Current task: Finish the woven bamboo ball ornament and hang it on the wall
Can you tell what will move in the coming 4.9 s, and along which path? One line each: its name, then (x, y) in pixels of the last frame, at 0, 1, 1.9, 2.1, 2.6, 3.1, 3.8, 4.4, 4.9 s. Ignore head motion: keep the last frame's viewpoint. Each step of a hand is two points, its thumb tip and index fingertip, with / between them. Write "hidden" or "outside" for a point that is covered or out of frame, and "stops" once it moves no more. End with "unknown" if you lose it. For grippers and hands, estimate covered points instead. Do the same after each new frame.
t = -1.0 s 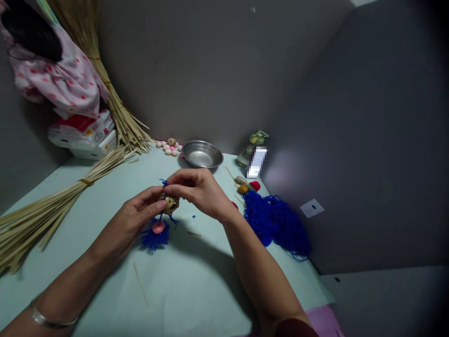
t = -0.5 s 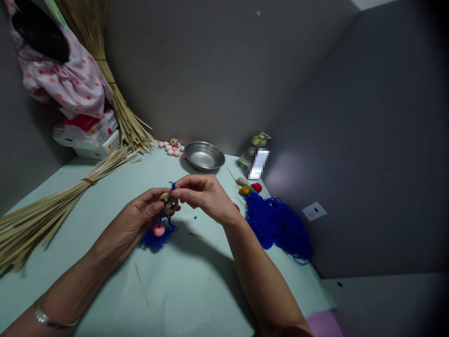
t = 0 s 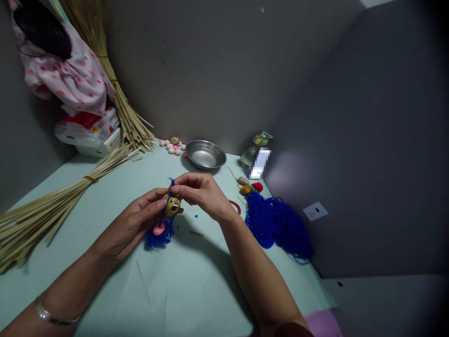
woven bamboo ball ornament with blue tassel: (171, 208) (168, 206) (164, 201) (162, 200) (165, 202) (168, 206) (168, 205) (171, 209) (174, 212)
left hand: (173, 198)/(177, 192) (169, 196)/(172, 190) (176, 200)/(171, 188) (174, 201)/(164, 189) (174, 199)/(173, 192) (174, 200)/(174, 195) (176, 203)/(177, 194) (176, 205)/(181, 195) (175, 201)/(183, 196)
right hand: (165, 192)/(172, 190) (160, 200)/(168, 197) (177, 185)/(179, 178) (172, 187)/(178, 183) (169, 192)/(176, 190) (170, 195)/(176, 192) (170, 196)/(178, 191) (176, 199)/(181, 196) (179, 201)/(181, 200)

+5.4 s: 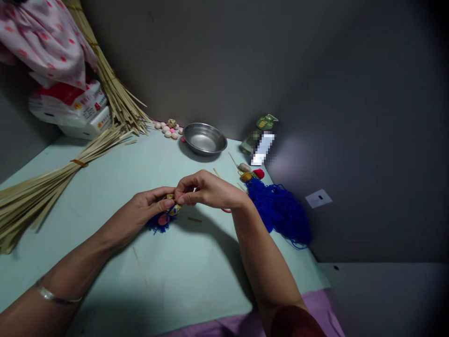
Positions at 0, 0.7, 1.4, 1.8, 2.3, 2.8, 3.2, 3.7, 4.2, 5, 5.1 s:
woven bamboo ball ornament with blue tassel: (170, 204) (160, 194) (163, 201) (162, 205) (162, 202) (168, 200) (166, 192) (160, 184) stops
short bamboo sliver: hidden hidden hidden (167, 193) (165, 189) (154, 181) hidden hidden hidden (130, 175) (130, 175)
left hand: (179, 199)/(185, 194) (165, 181)/(163, 181) (164, 191)/(165, 192) (161, 191)/(162, 197) (162, 188)/(163, 194) (152, 182)/(151, 187) (158, 181)/(157, 176) (167, 188)/(163, 171) (159, 184)/(157, 170) (166, 183)/(162, 173) (165, 183)/(162, 174)
right hand: (177, 202)/(178, 204) (167, 188)/(167, 190) (172, 199)/(172, 199) (179, 199)/(178, 203) (172, 194)/(172, 187) (179, 196)/(180, 199) (175, 191)/(179, 194) (179, 188)/(186, 189) (185, 187)/(186, 183) (172, 197)/(171, 201) (170, 200)/(168, 203)

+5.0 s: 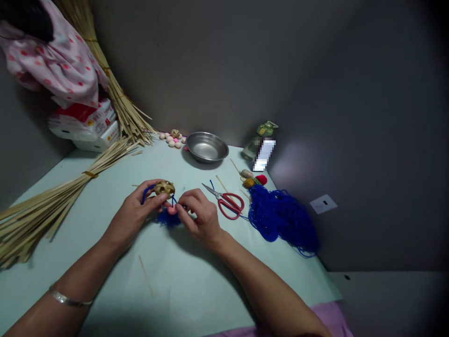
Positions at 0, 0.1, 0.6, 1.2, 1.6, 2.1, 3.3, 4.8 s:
woven bamboo ball ornament with blue tassel: (164, 192) (164, 191) (161, 187) (166, 199) (165, 197) (158, 190) (158, 178) (181, 221)
left hand: (170, 192)/(167, 182) (170, 192)/(166, 183) (164, 186)/(166, 186) (176, 204)/(174, 190) (172, 200)/(170, 188) (169, 194)/(166, 194) (165, 189)/(169, 191) (178, 204)/(176, 203)
right hand: (177, 205)/(175, 209) (174, 209)/(172, 212) (175, 203)/(172, 207) (172, 203)/(174, 202) (173, 204)/(171, 204) (174, 203)/(171, 203) (172, 212)/(167, 215) (175, 203)/(177, 203)

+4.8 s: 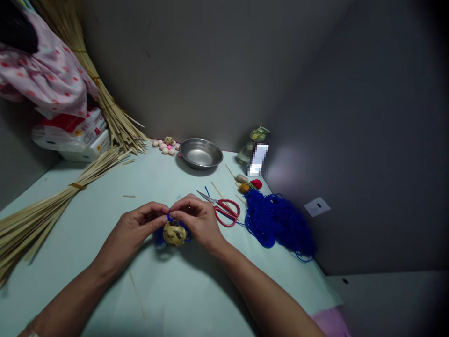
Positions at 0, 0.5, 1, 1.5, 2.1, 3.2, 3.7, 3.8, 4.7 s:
woven bamboo ball ornament with blue tassel: (174, 233) (173, 222) (165, 225) (174, 227) (171, 223) (166, 236) (179, 236) (180, 236) (173, 209)
left hand: (171, 216)/(169, 213) (170, 215)/(166, 214) (168, 210)/(171, 212) (175, 216)/(171, 218) (170, 210)/(167, 209) (168, 207)/(173, 203) (176, 220)/(182, 214) (176, 221)/(181, 220) (170, 207)/(171, 213)
right hand: (168, 214)/(170, 215) (161, 228)/(170, 206) (167, 217)/(168, 214) (170, 212)/(172, 216) (161, 229)/(165, 216) (165, 216)/(169, 214) (177, 204)/(181, 204) (177, 205)/(180, 205) (190, 189)/(190, 185)

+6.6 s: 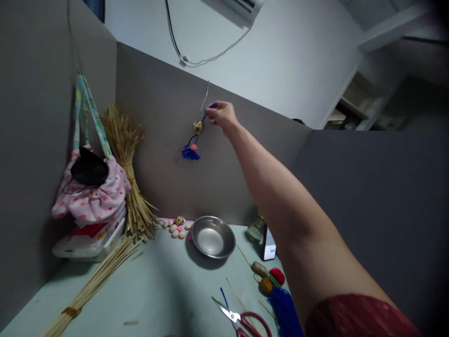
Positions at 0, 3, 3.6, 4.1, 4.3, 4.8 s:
woven bamboo ball ornament with blue tassel: (199, 128) (194, 141) stops
right hand: (206, 110)/(206, 110) (197, 154)/(204, 149) unknown

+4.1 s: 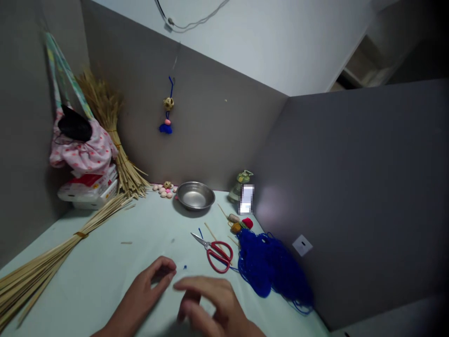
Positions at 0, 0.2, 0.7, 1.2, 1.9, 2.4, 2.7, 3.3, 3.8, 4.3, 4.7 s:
long thin bamboo strip: (233, 242) (233, 242) (233, 242) (233, 242) (223, 243) (215, 245) (199, 255) (191, 262) (188, 261) (186, 258) (177, 255)
left hand: (178, 271)/(176, 274) (178, 273)/(178, 275) (158, 265)/(158, 261) (175, 287)/(178, 283) (171, 296)/(176, 286) unknown
right hand: (182, 301)/(175, 285) (198, 259)/(192, 267) (177, 306)/(181, 297) (187, 285)/(187, 287) (234, 223)/(229, 224) (223, 226)/(226, 229) (214, 230)/(217, 232) (200, 238)/(204, 242) (200, 238)/(200, 242) (204, 237)/(202, 242) (198, 242)/(198, 247)

